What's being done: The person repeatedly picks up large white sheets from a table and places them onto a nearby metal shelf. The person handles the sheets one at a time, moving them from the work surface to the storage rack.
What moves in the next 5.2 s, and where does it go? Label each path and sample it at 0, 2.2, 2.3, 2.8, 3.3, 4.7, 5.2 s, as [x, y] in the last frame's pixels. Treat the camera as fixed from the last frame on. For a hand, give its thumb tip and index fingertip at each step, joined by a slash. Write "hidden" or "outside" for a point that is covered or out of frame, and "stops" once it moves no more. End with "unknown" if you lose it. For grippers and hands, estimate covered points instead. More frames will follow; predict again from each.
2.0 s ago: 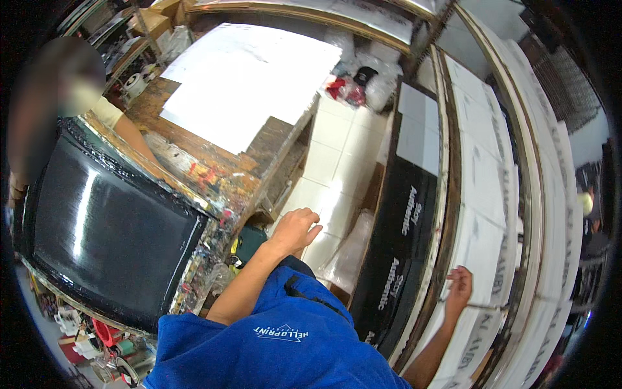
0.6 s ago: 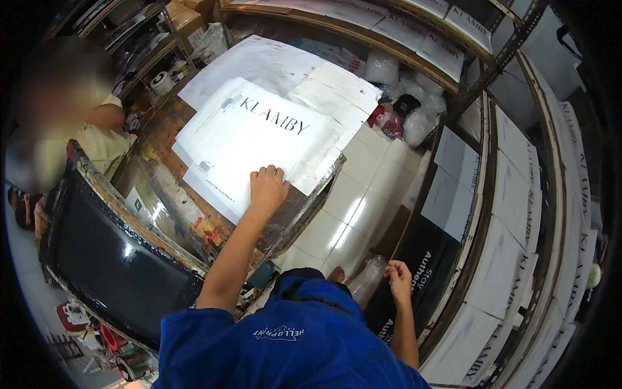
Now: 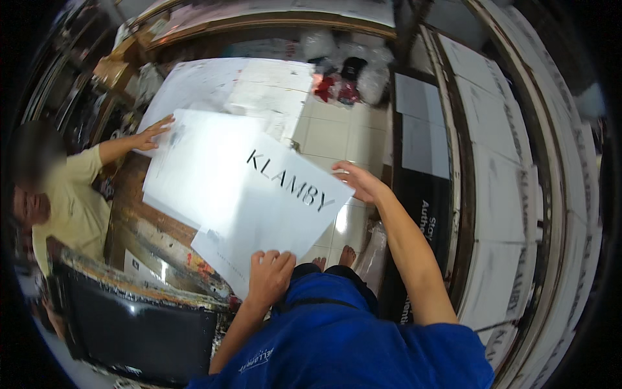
white KLAMBY printed sheet: [270, 212] [467, 353] stops
left hand: [289, 265]/[292, 258] [312, 301]/[310, 297] [317, 296]/[315, 292] [323, 292]/[319, 286] [325, 260]/[324, 253] [265, 197]/[265, 193] [276, 199]/[275, 197]
right hand: [340, 169]/[333, 169] [510, 337]/[514, 335] [507, 318]/[511, 313] [483, 265]/[492, 257] [470, 269]/[485, 260] [379, 246]/[379, 248] [381, 219]/[381, 221]

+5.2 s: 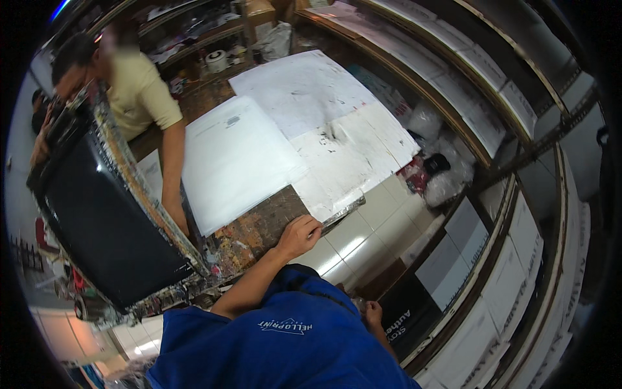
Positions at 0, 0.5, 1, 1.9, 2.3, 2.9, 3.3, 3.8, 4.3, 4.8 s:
white KLAMBY printed sheet: hidden [188, 173] [188, 173] [329, 144] [351, 207] [436, 355] outside outside outside outside
left hand: [318, 229]/[319, 228] [323, 240]/[324, 234] [306, 167]/[304, 155] [334, 162]/[332, 163] [318, 238]/[323, 235] [358, 256]/[368, 250] [344, 272]/[351, 268] [340, 284]/[346, 280] [341, 281]/[346, 276] [344, 254]/[347, 242]
right hand: [368, 302]/[366, 303] [372, 306]/[369, 307] [370, 308]/[368, 309] [385, 260]/[381, 260] [391, 220]/[389, 217] outside outside outside outside [476, 300]/[477, 295]

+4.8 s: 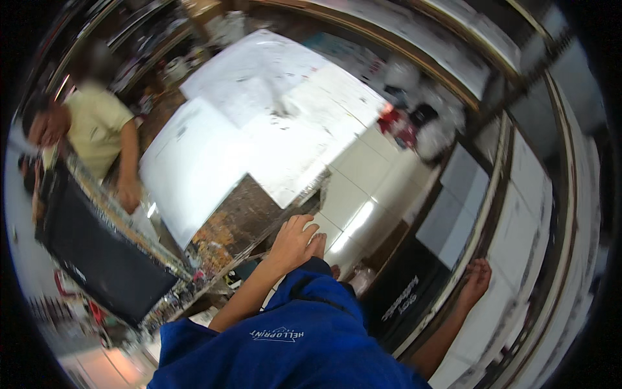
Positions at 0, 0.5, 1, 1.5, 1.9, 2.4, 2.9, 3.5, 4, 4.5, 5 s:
white KLAMBY printed sheet: hidden [116, 204] [116, 204] [211, 132] [222, 132] [324, 122] [444, 210] [453, 329] [454, 337] [488, 303] [488, 303]
left hand: [316, 240]/[316, 228] [297, 204]/[293, 198] [276, 163]/[271, 155] [269, 129]/[259, 120] [275, 119]/[274, 121] [339, 163]/[341, 158] [392, 203]/[401, 191] [368, 197]/[370, 192] [368, 204]/[371, 199] [369, 196]/[369, 189] [325, 158]/[319, 151]
right hand: [478, 268]/[479, 261] [410, 218]/[411, 215] [399, 232]/[401, 231] [407, 236]/[407, 235] [399, 222]/[398, 227] [359, 138]/[357, 133] [483, 261]/[485, 254] [494, 351]/[494, 350] [498, 355]/[499, 354] [515, 258]/[517, 254] [448, 156]/[447, 153]

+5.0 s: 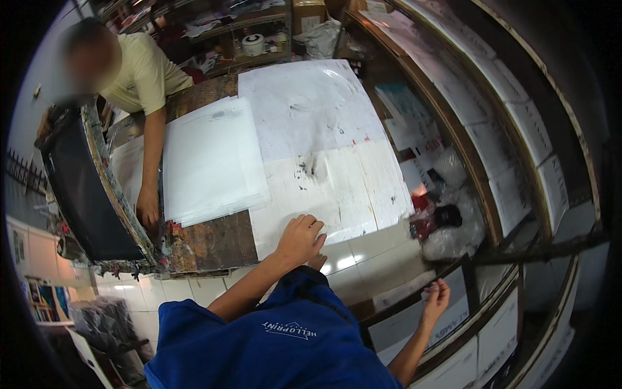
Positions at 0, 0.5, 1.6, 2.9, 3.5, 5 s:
white KLAMBY printed sheet: [126, 170] [126, 170] [306, 118] [415, 370] outside hidden
left hand: [324, 237]/[323, 227] [335, 213]/[332, 203] [341, 143]/[336, 139] [397, 250]/[404, 244] [398, 263]/[403, 258] [362, 190]/[360, 184]
right hand: [437, 285]/[438, 282] [431, 259]/[433, 254] [418, 266]/[418, 262] outside outside [437, 211]/[437, 208]

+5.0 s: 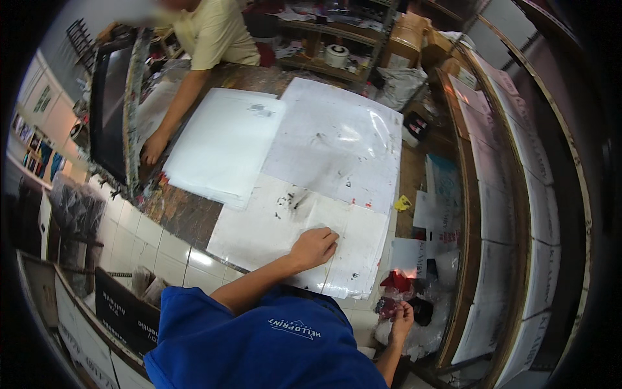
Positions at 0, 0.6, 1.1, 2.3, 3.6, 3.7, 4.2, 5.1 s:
white KLAMBY printed sheet: [155, 109] [155, 109] [285, 143] hidden outside outside outside hidden
left hand: [334, 245]/[336, 238] [330, 227]/[330, 221] [350, 179]/[344, 170] [352, 125]/[348, 121] [393, 308]/[398, 308] [385, 312]/[389, 311] [385, 319]/[388, 317] [403, 298]/[403, 292]
right hand: [401, 305]/[402, 303] [408, 300]/[407, 297] [400, 312]/[399, 310] [393, 325]/[394, 323] outside outside outside [449, 337]/[448, 336]

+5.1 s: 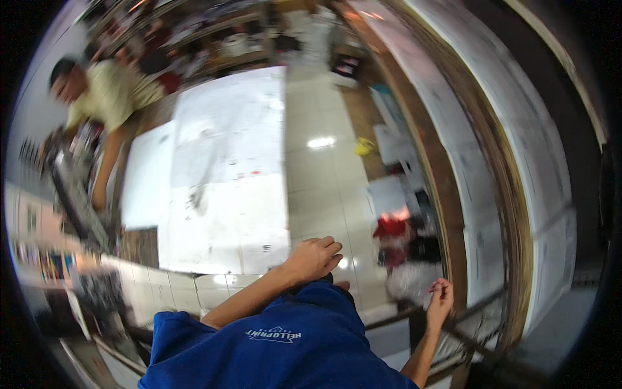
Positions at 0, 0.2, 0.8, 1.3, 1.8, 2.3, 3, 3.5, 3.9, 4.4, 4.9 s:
white KLAMBY printed sheet: hidden [90, 180] [90, 180] [189, 154] [261, 140] [465, 198] [513, 287] [517, 283] hidden hidden hidden
left hand: [336, 258]/[334, 251] [283, 223]/[279, 215] [221, 171]/[212, 165] [223, 150]/[222, 149] [288, 186]/[290, 181] [331, 190]/[333, 182] [292, 205]/[275, 197] [281, 217]/[271, 202] [305, 216]/[291, 202] [291, 204]/[285, 203] [280, 199]/[277, 199]
right hand: [440, 286]/[438, 284] [397, 243]/[396, 240] [368, 217]/[366, 215] [374, 236]/[373, 233] [305, 171]/[301, 163] [509, 232]/[507, 222] [558, 266]/[558, 264] [561, 262]/[561, 262] [569, 186]/[567, 183] [425, 72]/[419, 68] [356, 166]/[354, 166]

